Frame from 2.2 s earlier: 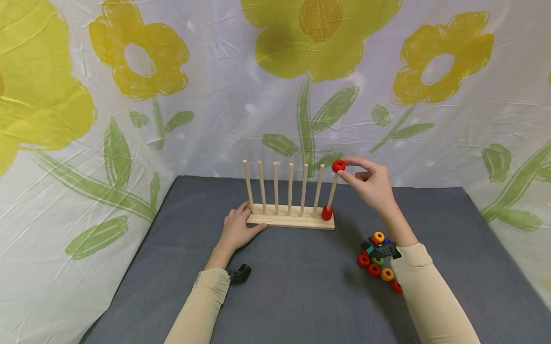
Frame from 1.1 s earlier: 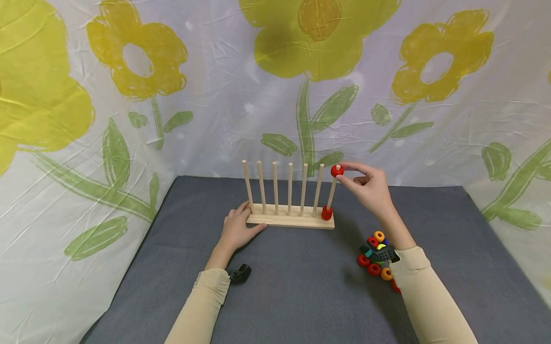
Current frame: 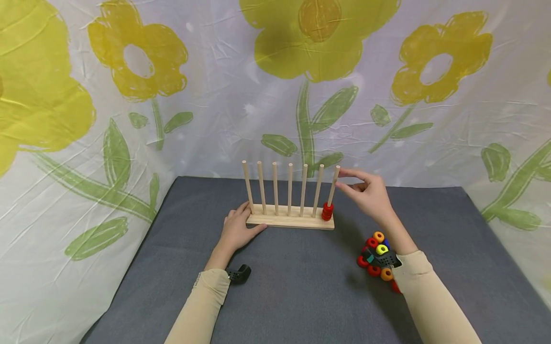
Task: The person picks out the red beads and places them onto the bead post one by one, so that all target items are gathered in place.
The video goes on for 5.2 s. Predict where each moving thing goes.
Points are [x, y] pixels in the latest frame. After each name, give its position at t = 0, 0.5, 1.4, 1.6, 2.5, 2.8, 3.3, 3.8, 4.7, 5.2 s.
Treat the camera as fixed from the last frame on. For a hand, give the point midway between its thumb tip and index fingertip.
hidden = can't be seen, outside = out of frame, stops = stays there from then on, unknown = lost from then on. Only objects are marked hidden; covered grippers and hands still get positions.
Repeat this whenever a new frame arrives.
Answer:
right hand: [330, 178] [332, 186] [339, 202] [342, 205] [351, 215] [356, 221] [366, 231] [380, 240] [391, 264] [389, 274]

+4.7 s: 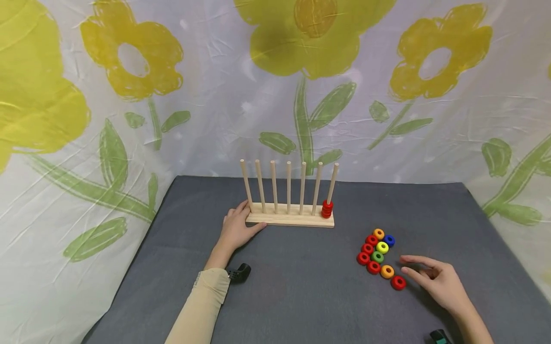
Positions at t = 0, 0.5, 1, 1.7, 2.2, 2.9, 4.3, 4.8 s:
red wooden bead: [399, 282] [399, 282] [399, 282] [398, 282] [399, 278] [396, 270] [390, 258] [385, 251]
right hand: [391, 261] [389, 271] [389, 278] [389, 279] [389, 275] [388, 268] [381, 256] [375, 250]

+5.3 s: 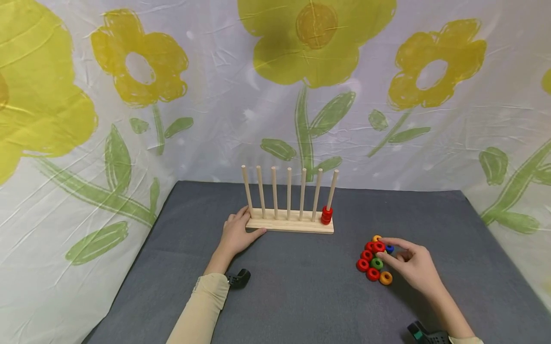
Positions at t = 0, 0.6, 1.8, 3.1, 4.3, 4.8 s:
red wooden bead: [378, 247] [372, 241] [362, 230] [352, 218] [348, 205] [346, 200]
right hand: [370, 246] [364, 241] [354, 229] [343, 218] [339, 205] [338, 201]

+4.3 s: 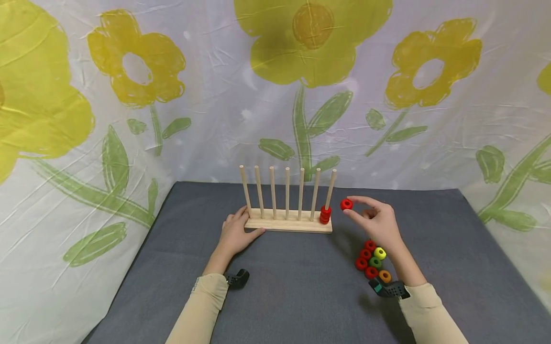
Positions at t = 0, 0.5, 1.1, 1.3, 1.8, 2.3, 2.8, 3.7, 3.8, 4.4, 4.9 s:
red wooden bead: [346, 204] [345, 200] [343, 196] [342, 195] [342, 191] [341, 189] [341, 185] [341, 180] [341, 179] [340, 176] [340, 174]
right hand: [337, 205] [336, 201] [335, 197] [335, 195] [334, 192] [334, 190] [333, 187] [334, 181] [334, 181] [333, 179] [332, 176]

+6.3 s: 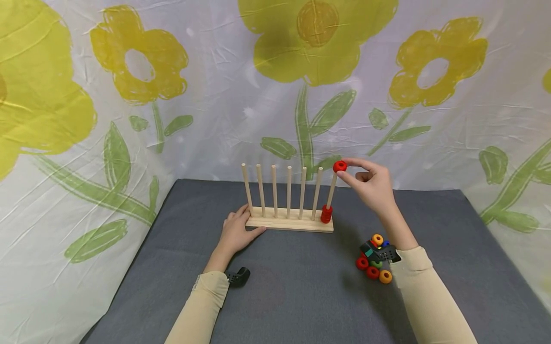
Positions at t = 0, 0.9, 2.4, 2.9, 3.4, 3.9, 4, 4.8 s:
red wooden bead: [340, 166] [338, 166] [337, 171] [335, 172] [335, 175] [335, 177] [335, 177] [328, 205]
right hand: [332, 168] [331, 166] [329, 172] [328, 173] [327, 175] [327, 176] stops

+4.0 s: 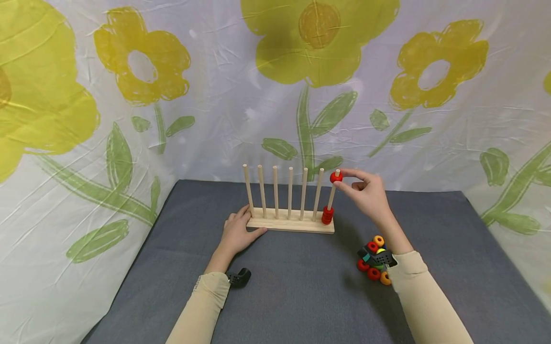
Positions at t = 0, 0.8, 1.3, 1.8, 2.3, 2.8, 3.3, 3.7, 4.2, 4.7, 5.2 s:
red wooden bead: [336, 178] [329, 206] stops
right hand: [328, 178] [329, 180] [333, 187] [343, 192] [352, 201] [360, 214] [368, 226] [375, 238] [379, 252] [368, 266] [367, 271]

